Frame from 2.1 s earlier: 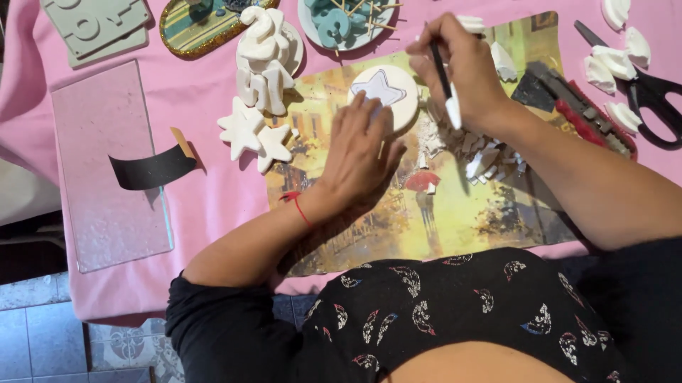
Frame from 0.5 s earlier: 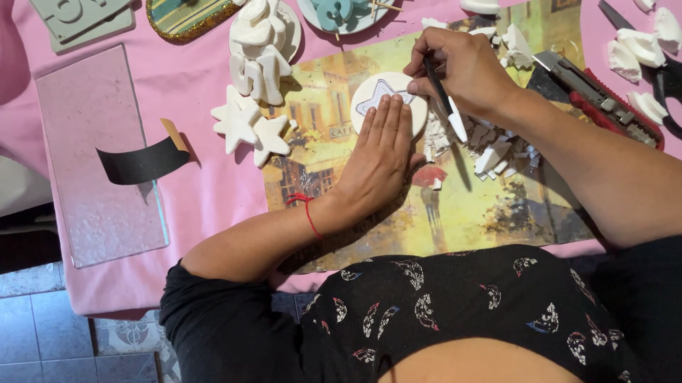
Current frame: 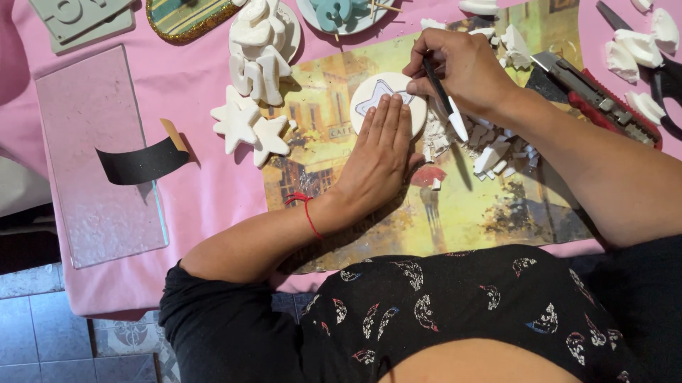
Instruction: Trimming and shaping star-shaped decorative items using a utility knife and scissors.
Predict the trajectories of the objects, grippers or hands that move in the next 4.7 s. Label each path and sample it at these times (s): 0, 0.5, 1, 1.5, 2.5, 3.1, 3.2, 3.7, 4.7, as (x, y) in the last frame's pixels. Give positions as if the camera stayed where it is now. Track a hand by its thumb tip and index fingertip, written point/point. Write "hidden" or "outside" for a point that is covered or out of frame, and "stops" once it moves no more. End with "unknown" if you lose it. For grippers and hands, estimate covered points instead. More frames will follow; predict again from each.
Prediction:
paper star template: (384, 99) (385, 102) (387, 101) (383, 102) (377, 109) (373, 107) (375, 107) (375, 105) (374, 113)
black pen with white cap: (443, 97) (445, 94) (444, 104) (456, 90) (448, 131) (443, 123) (441, 118) (453, 119) (466, 117)
left hand: (421, 151)/(403, 104) (380, 122)/(360, 98) (377, 106)/(354, 76) (362, 103)/(357, 89) (382, 126)/(363, 101) (380, 123)/(370, 106) (379, 123)/(371, 107) (374, 119)/(371, 107) (379, 127)/(370, 113)
right hand: (412, 90)/(414, 70) (411, 82)/(415, 68) (407, 95)/(411, 80) (408, 98)/(412, 62) (396, 126)/(403, 107) (394, 119)/(408, 88) (394, 121)/(407, 81) (395, 121)/(408, 87) (397, 117)/(417, 85)

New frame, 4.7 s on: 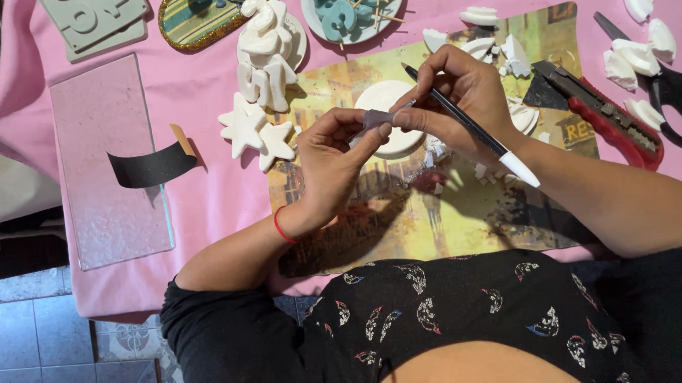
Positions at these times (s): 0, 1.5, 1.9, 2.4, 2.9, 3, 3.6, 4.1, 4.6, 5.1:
paper star template: (378, 119) (383, 106) (384, 107) (383, 110) (390, 123) (392, 124) (394, 125) (390, 114) (388, 120) (383, 112)
black pen with white cap: (470, 124) (475, 115) (473, 120) (470, 127) (479, 119) (483, 110) (496, 97) (486, 120) (478, 118) (480, 116)
left hand: (384, 134)/(374, 120) (379, 130)/(374, 113) (374, 124)/(375, 116) (377, 126)/(378, 117) (384, 135)/(385, 128) (383, 135)/(384, 129) (384, 136)/(383, 126) (375, 136)/(382, 136) (376, 131)/(376, 112) (372, 123)/(371, 109)
right hand: (401, 123)/(421, 93) (405, 113)/(422, 87) (404, 115)/(423, 89) (403, 119)/(421, 95) (405, 117)/(421, 93) (408, 110)/(426, 86) (415, 90)/(431, 76) (401, 129)/(412, 106) (404, 123)/(415, 99) (407, 115)/(421, 86)

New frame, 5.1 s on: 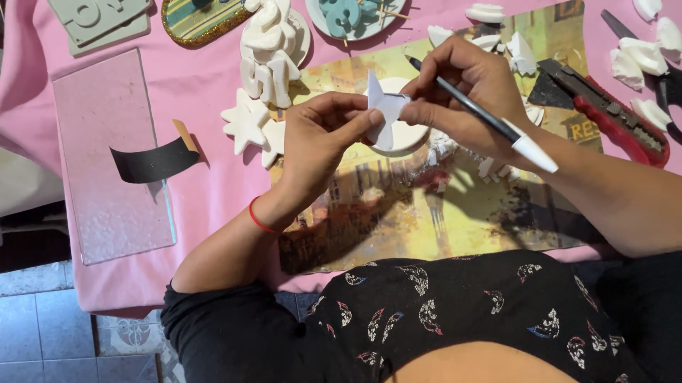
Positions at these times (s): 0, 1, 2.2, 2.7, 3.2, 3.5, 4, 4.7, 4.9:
paper star template: (385, 110) (387, 120) (386, 120) (389, 117) (384, 118) (384, 115) (385, 98) stops
left hand: (373, 121)/(372, 106) (374, 119)/(376, 111) (380, 128)/(378, 120) (377, 127)/(379, 112) (384, 131)/(382, 105) (370, 120)/(376, 109) (363, 107)/(362, 95) (358, 102)/(359, 98) (359, 103)/(360, 98)
right hand: (408, 113)/(423, 84) (416, 110)/(422, 94) (410, 119)/(422, 99) (413, 110)/(421, 93) (411, 111)/(421, 95) (413, 103)/(424, 86) (418, 85)/(432, 69) stops

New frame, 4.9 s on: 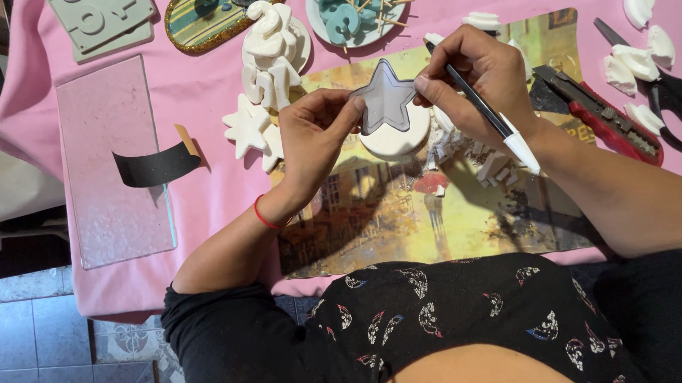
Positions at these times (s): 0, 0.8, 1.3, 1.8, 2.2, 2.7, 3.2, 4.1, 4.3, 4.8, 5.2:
paper star template: (385, 98) (389, 105) (384, 113) (387, 109) (388, 107) (389, 106) (391, 105) (403, 117) (393, 117) (382, 108) (387, 107)
black pen with white cap: (483, 106) (466, 104) (441, 123) (438, 117) (440, 113) (436, 113) (445, 94) (452, 95) (442, 119) (449, 152) (449, 152)
left hand: (359, 106)/(360, 101) (366, 111)/(358, 91) (440, 180)/(407, 128) (436, 176)/(405, 123) (437, 176)/(404, 121) (440, 179)/(406, 119) (435, 176)/(406, 116) (401, 127)/(393, 99) (386, 126)/(369, 104) (369, 116)/(354, 101) (371, 107)/(365, 100)
right hand: (422, 85)/(434, 71) (415, 92)/(423, 78) (409, 106)/(417, 96) (413, 102)/(419, 92) (412, 98)/(419, 88) (417, 96)/(420, 84) (425, 84)/(423, 82) (425, 73)/(428, 67) (445, 86)/(428, 75) (411, 94)/(418, 82) (410, 106)/(404, 96)

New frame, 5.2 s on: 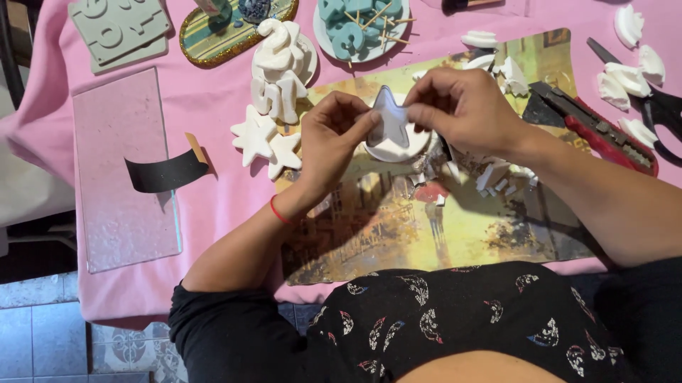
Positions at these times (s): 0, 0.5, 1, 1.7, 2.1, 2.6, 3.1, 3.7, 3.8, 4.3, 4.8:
paper star template: (389, 118) (393, 132) (397, 121) (397, 128) (399, 153) (389, 124) (391, 127) (394, 142) (395, 139) (393, 129) (390, 132)
left hand: (374, 118)/(368, 111) (381, 136)/(378, 120) (387, 143)/(385, 134) (398, 145)/(393, 138) (394, 139)/(400, 132) (386, 135)/(379, 123) (385, 131)/(382, 128) (390, 137)/(387, 133) (394, 139)/(389, 130) (392, 144)/(385, 126) (390, 138)/(385, 126)
right hand: (412, 117)/(406, 108) (401, 140)/(400, 113) (405, 136)/(411, 114) (407, 129)/(407, 120) (410, 135)/(411, 131) (403, 141)/(399, 135) (406, 129)/(401, 130) (410, 119)/(406, 128) (411, 114)/(411, 127) (411, 115)/(409, 126) (404, 126)/(398, 126)

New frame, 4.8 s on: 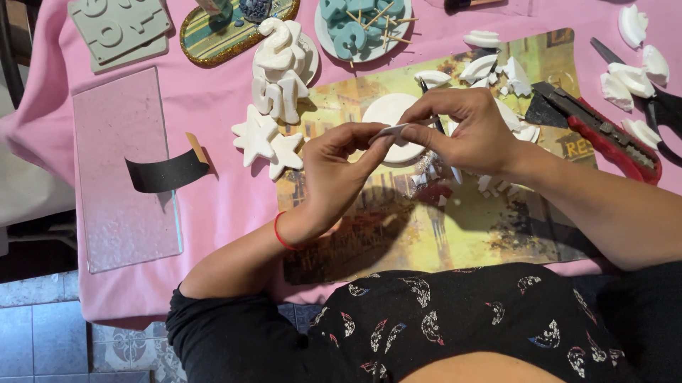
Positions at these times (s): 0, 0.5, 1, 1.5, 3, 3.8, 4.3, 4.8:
paper star template: (392, 132) (401, 129) (404, 139) (400, 98) (389, 89) (405, 114) (365, 98) (374, 96)
black-handled scissors: (650, 99) (650, 99) (650, 99) (650, 99) (647, 126) (479, 73) (420, 144) (413, 135)
left hand: (393, 138)/(388, 125) (388, 136)/(385, 130) (399, 139)/(392, 129) (392, 109)/(388, 89) (391, 109)/(383, 82) (412, 132)/(408, 116) (367, 111)/(359, 99) (377, 99)/(366, 92)
right hand: (407, 126)/(401, 126) (414, 117)/(408, 116) (417, 113)/(413, 111) (615, 137)/(614, 121) (619, 163)/(668, 106) (429, 132)/(445, 82) (404, 184)/(395, 146) (400, 190)/(395, 139)

